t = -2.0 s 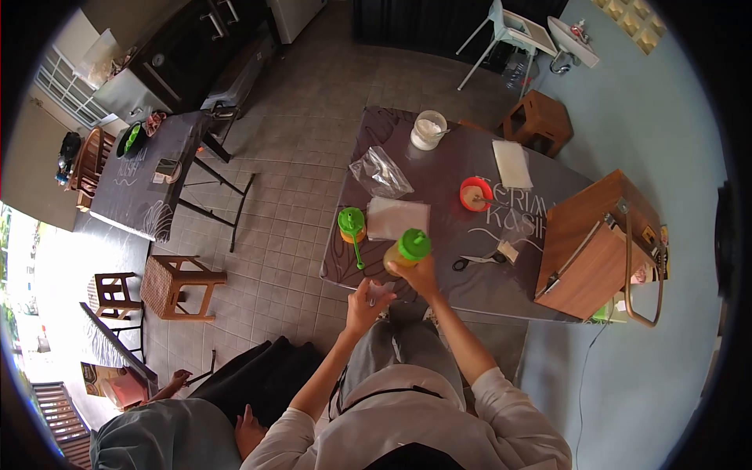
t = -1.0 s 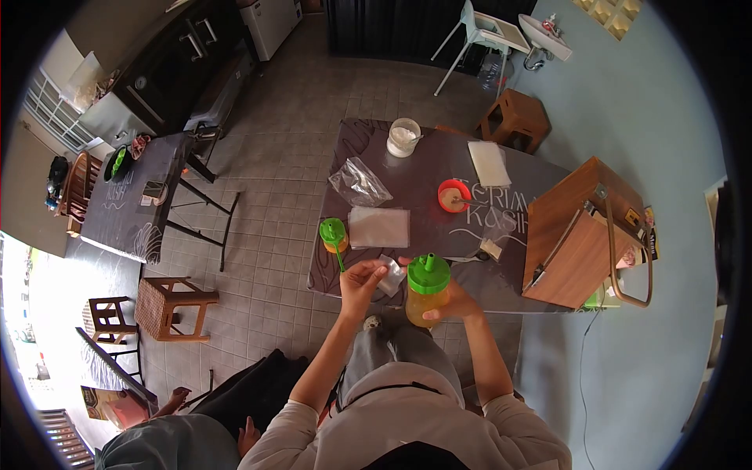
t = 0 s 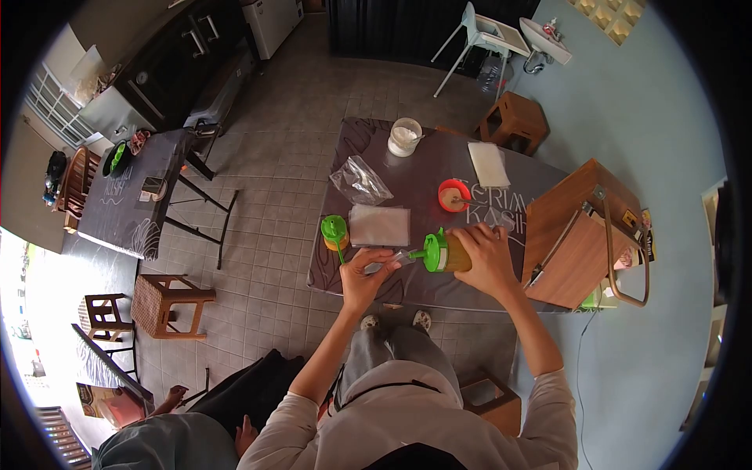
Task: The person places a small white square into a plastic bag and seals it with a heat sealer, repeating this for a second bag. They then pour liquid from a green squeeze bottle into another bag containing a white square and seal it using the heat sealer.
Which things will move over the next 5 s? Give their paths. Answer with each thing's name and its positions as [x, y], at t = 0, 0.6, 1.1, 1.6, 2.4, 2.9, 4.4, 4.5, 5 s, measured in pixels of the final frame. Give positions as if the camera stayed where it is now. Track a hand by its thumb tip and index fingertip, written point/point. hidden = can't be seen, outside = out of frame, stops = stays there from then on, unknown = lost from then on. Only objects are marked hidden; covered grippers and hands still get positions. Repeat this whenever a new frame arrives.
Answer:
green-capped squeeze bottle of yellow liquid: [452, 251] [464, 240] [472, 215] [482, 209] [485, 216] [487, 216] [490, 219] [490, 219] [435, 233]
small clear plastic bag with white square: [397, 261] [408, 265] [425, 256] [435, 252] [437, 256] [432, 252] [434, 255] [434, 255] [395, 254]
left hand: [396, 265]/[389, 252] [409, 257]/[411, 248] [427, 236]/[435, 235] [438, 231]/[447, 229] [442, 235]/[450, 233] [438, 230]/[446, 228] [444, 232]/[451, 231] [444, 233]/[451, 231] [391, 238]/[397, 234]
right hand: [459, 267]/[454, 233] [474, 248]/[457, 219] [483, 207]/[466, 191] [492, 199]/[479, 189] [497, 204]/[483, 197] [503, 213]/[484, 192] [509, 212]/[488, 192] [508, 213]/[487, 192] [423, 260]/[428, 220]

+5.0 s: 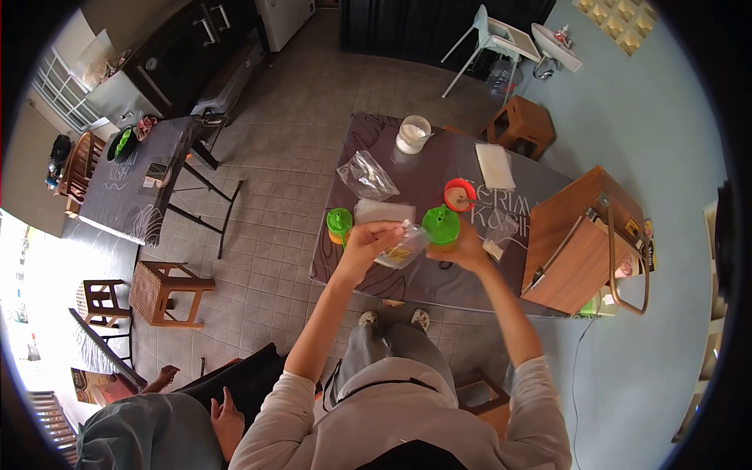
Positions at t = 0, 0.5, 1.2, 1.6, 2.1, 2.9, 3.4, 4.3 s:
green-capped squeeze bottle of yellow liquid: [442, 230] [363, 256] stops
small clear plastic bag with white square: [402, 248] [354, 244] [469, 226] [486, 238] [526, 259] [601, 295] [609, 290] [619, 288]
left hand: [399, 232]/[404, 228] [335, 235]/[341, 226] [456, 227]/[460, 216] [482, 229]/[486, 221] [524, 248]/[527, 239] [585, 306]/[586, 300] [596, 300]/[595, 283] [614, 284]/[615, 280]
right hand: [429, 257]/[435, 217] [353, 272]/[369, 240] [472, 229]/[480, 225] [495, 231]/[501, 224] [533, 257]/[538, 252] [614, 297]/[613, 289] [617, 291]/[619, 287] [629, 288]/[630, 285]

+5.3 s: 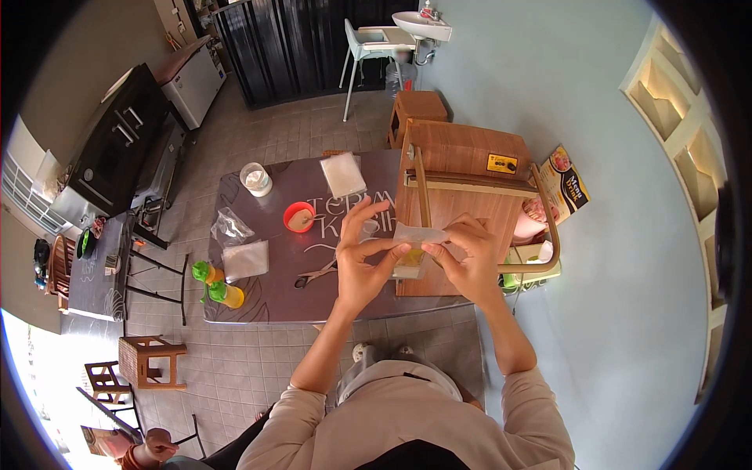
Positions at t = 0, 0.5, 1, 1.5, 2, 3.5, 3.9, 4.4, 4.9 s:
small clear plastic bag with white square: [412, 251] [423, 240] [411, 239] [383, 241] [419, 238] [442, 197] [441, 199] [441, 199] [444, 194]
heat sealer's gold lever handle: [503, 268] [503, 268] [503, 268] [514, 220] [509, 95] [511, 115] [514, 136] [516, 174] [513, 213]
left hand: [403, 248]/[405, 240] [411, 260]/[415, 237] [396, 260]/[406, 251] [376, 259]/[387, 251] [405, 256]/[413, 252] [430, 206]/[436, 206] stops
right hand: [426, 247]/[432, 243] [439, 232]/[444, 227] [441, 255]/[446, 235] [507, 211]/[525, 218] [513, 94]/[533, 102] [511, 109]/[534, 122] [514, 125]/[536, 140] [514, 159]/[537, 174] [513, 192]/[531, 206]

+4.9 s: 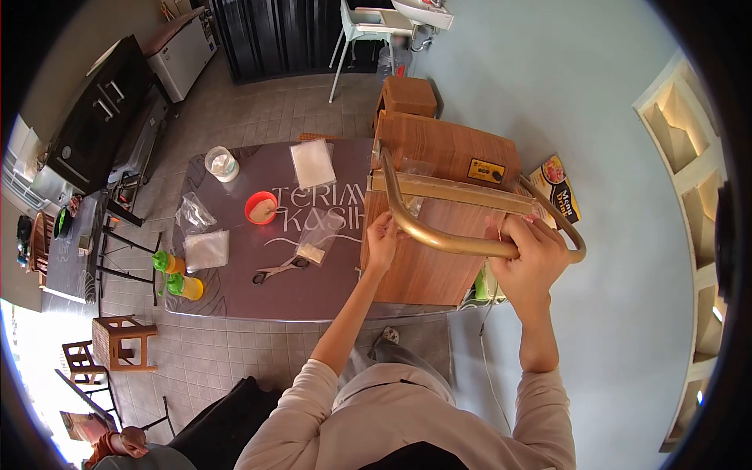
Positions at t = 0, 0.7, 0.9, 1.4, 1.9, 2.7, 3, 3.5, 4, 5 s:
heat sealer's gold lever handle: [488, 248] [464, 298] stops
left hand: [396, 215]/[402, 212] [396, 211]/[403, 213] [395, 212]/[402, 212] [394, 211]/[402, 214] [395, 210]/[402, 212] [327, 193]/[315, 183] [427, 168]/[427, 152] [418, 170]/[416, 165] [422, 162]/[417, 159] [420, 158]/[419, 155]
right hand: [492, 222]/[512, 243] [457, 277]/[469, 291] [453, 279]/[465, 293] [448, 282]/[460, 295] [448, 281]/[460, 295] [449, 281]/[461, 295] [452, 285]/[458, 292] stops

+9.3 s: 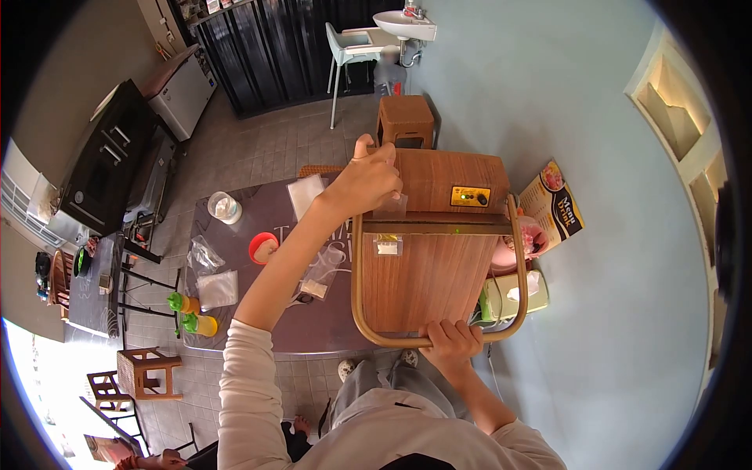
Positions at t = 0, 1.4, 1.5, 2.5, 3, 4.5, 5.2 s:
small clear plastic bag with white square: [389, 228] [410, 156] [407, 147] [296, 294] [288, 304] [380, 249] [383, 242]
heat sealer's gold lever handle: [435, 342] [445, 336] [445, 336] [421, 363] [421, 363] [418, 178] [425, 202]
left hand: [397, 198]/[392, 193] [408, 116]/[404, 112] [401, 105]/[397, 101] [255, 281]/[258, 215] [295, 333]/[300, 315] [374, 254]/[381, 256] [377, 240]/[383, 243]
right hand: [431, 324]/[438, 338] [437, 322]/[439, 327] [436, 322]/[439, 328] [303, 301]/[308, 286] [279, 327]/[285, 312] [442, 164]/[472, 172] [441, 180]/[472, 196]

